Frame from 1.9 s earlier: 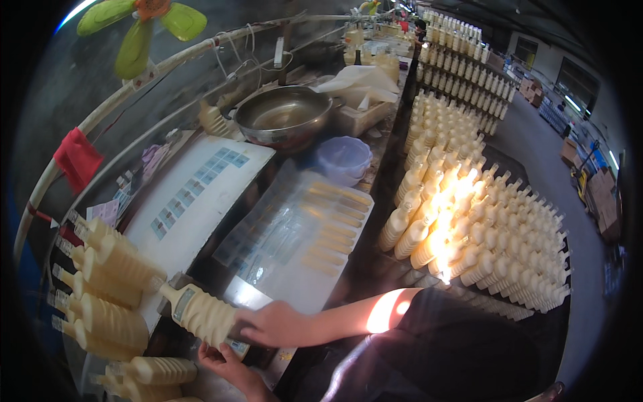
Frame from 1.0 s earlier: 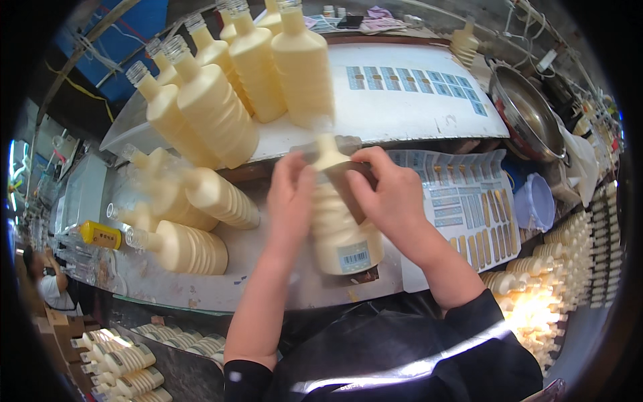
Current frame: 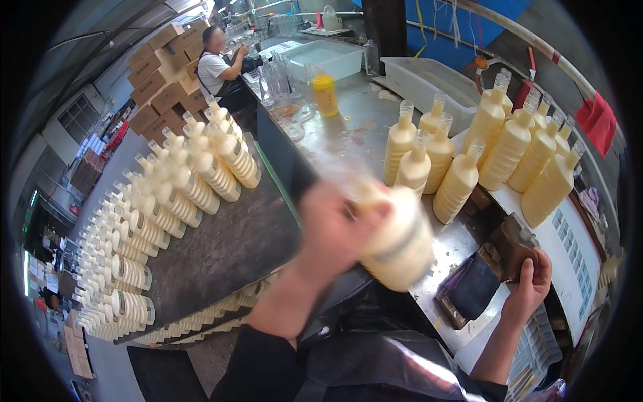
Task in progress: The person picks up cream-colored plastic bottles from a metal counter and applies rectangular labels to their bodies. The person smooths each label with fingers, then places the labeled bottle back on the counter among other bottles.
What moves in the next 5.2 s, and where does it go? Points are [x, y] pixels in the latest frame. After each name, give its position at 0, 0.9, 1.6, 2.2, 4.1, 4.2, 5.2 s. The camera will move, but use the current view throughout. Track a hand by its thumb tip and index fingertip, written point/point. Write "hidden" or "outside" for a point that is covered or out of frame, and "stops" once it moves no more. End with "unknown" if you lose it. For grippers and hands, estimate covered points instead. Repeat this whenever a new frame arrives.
cream ribbed plastic bottle: [392, 233] [223, 173] hidden hidden hidden hidden hidden
cream ribbed plastic bottle: [413, 171] [413, 171] [422, 192] [491, 266] [489, 263] [489, 263] [505, 267]
flat brown scraper card: [518, 260] [478, 260] [481, 301] [480, 318] hidden hidden [499, 324]
gold strip label: [487, 372] [487, 372] [487, 372] [487, 372] [487, 372] [485, 370] [512, 270]
left hand: [382, 204]/[377, 192] [230, 153]/[204, 153] [428, 168]/[420, 160] [501, 254]/[504, 219] [477, 274]/[482, 235] [477, 273]/[481, 235] [509, 261]/[510, 260]
right hand: [528, 262]/[534, 249] [485, 253]/[490, 244] [492, 289]/[491, 280] [492, 282]/[489, 276] [450, 390]/[467, 382] [451, 389]/[467, 382] [512, 285]/[507, 283]

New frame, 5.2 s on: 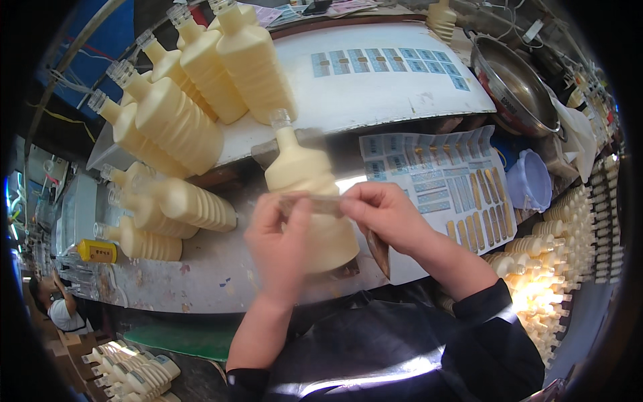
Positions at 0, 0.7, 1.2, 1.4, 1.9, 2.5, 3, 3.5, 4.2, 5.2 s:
flat brown scraper card: [378, 250] [348, 216] [344, 213] [343, 213] [344, 214] [349, 212] [350, 211] [331, 159] [354, 168] [344, 204]
gold strip label: [318, 204] [296, 173] [297, 171] [298, 170] [297, 170] [298, 168] [298, 168] [296, 171] stops
left hand: [303, 202]/[304, 198] [281, 185]/[274, 187] [276, 185]/[270, 188] [278, 186]/[271, 191] [273, 184]/[268, 189] [288, 180]/[271, 170] [288, 180]/[272, 171] [289, 175]/[272, 166] [258, 175]/[274, 165] [268, 172]/[279, 166]
right hand: [340, 208]/[335, 208] [319, 168]/[326, 174] [318, 167]/[322, 171] [318, 167]/[321, 172] [320, 166]/[321, 165] [314, 169]/[314, 160] [315, 165]/[313, 160] [336, 146]/[332, 133] [348, 143]/[340, 139] [310, 165]/[324, 155]

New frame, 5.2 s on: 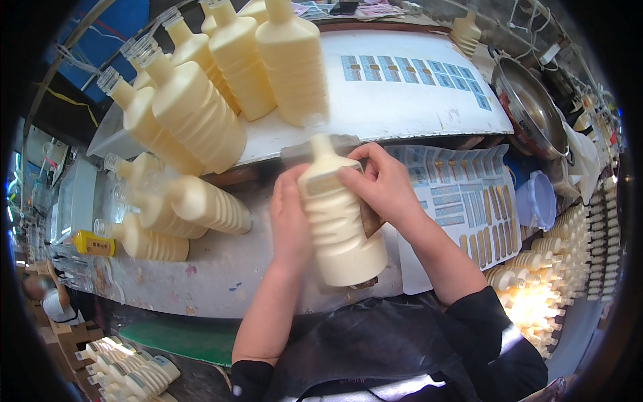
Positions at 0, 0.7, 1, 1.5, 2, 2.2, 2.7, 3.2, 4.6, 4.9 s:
flat brown scraper card: [371, 215] [377, 216] [371, 220] [378, 217] [344, 156] [367, 157] [312, 146] [310, 139] [368, 139] [353, 146]
left hand: [295, 176]/[305, 170] [308, 182]/[313, 172] [313, 179]/[312, 174] [292, 175]/[312, 172] [303, 174]/[312, 172] [298, 175]/[313, 171] [288, 180]/[312, 170] [289, 180]/[317, 167] [346, 230]/[291, 185] [351, 234]/[315, 198]
right hand: [341, 173]/[353, 163] [346, 176]/[358, 166] [340, 179]/[360, 166] [358, 163]/[360, 164] [347, 153]/[346, 131] [369, 151]/[371, 130] [323, 152]/[322, 131] [316, 150]/[312, 127] [368, 134]/[367, 113] [360, 134]/[357, 117]

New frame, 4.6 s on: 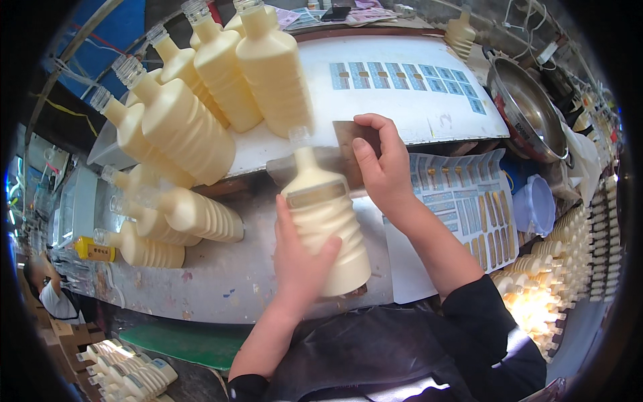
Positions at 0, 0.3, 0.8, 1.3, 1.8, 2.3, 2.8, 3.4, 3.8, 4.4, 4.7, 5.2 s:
cream ribbed plastic bottle: [325, 226] [325, 226] [346, 253] [324, 226] [320, 224] [319, 228] [324, 226] [324, 223] [321, 225] [321, 224] [323, 220] [326, 220]
flat brown scraper card: [354, 149] [339, 156] [340, 154] [342, 152] [412, 127] [415, 123] [424, 175] [466, 143] [528, 133] [505, 162] [483, 186] [409, 250]
gold strip label: [315, 194] [312, 194] [313, 193] [313, 191] [305, 195] [306, 196] [315, 192] [311, 187] [306, 193] [307, 194] [311, 188] [317, 179]
blue label with gold emblem: [396, 75] [396, 75] [396, 75] [396, 75] [396, 75] [396, 75] [396, 75] [396, 75] [396, 75] [402, 104] [410, 116] [361, 206]
left hand: [333, 240]/[279, 195] [337, 243]/[302, 208] [344, 237]/[304, 199] [332, 244]/[279, 192] [327, 260]/[279, 215] [328, 264]/[281, 221] [334, 260]/[287, 218] [329, 257]/[288, 216] [322, 262]/[283, 221] [323, 261]/[285, 220] [314, 254]/[282, 219] [326, 275]/[292, 242]
right hand: [353, 143]/[352, 122] [344, 144]/[342, 127] [278, 171]/[282, 164] [348, 155]/[348, 134] [415, 123]/[412, 111] [418, 93]/[414, 92] [419, 133]/[415, 129] [469, 102]/[468, 103] [517, 113]/[516, 116] [406, 132]/[405, 121] [414, 148]/[414, 132] [377, 213]/[366, 205]

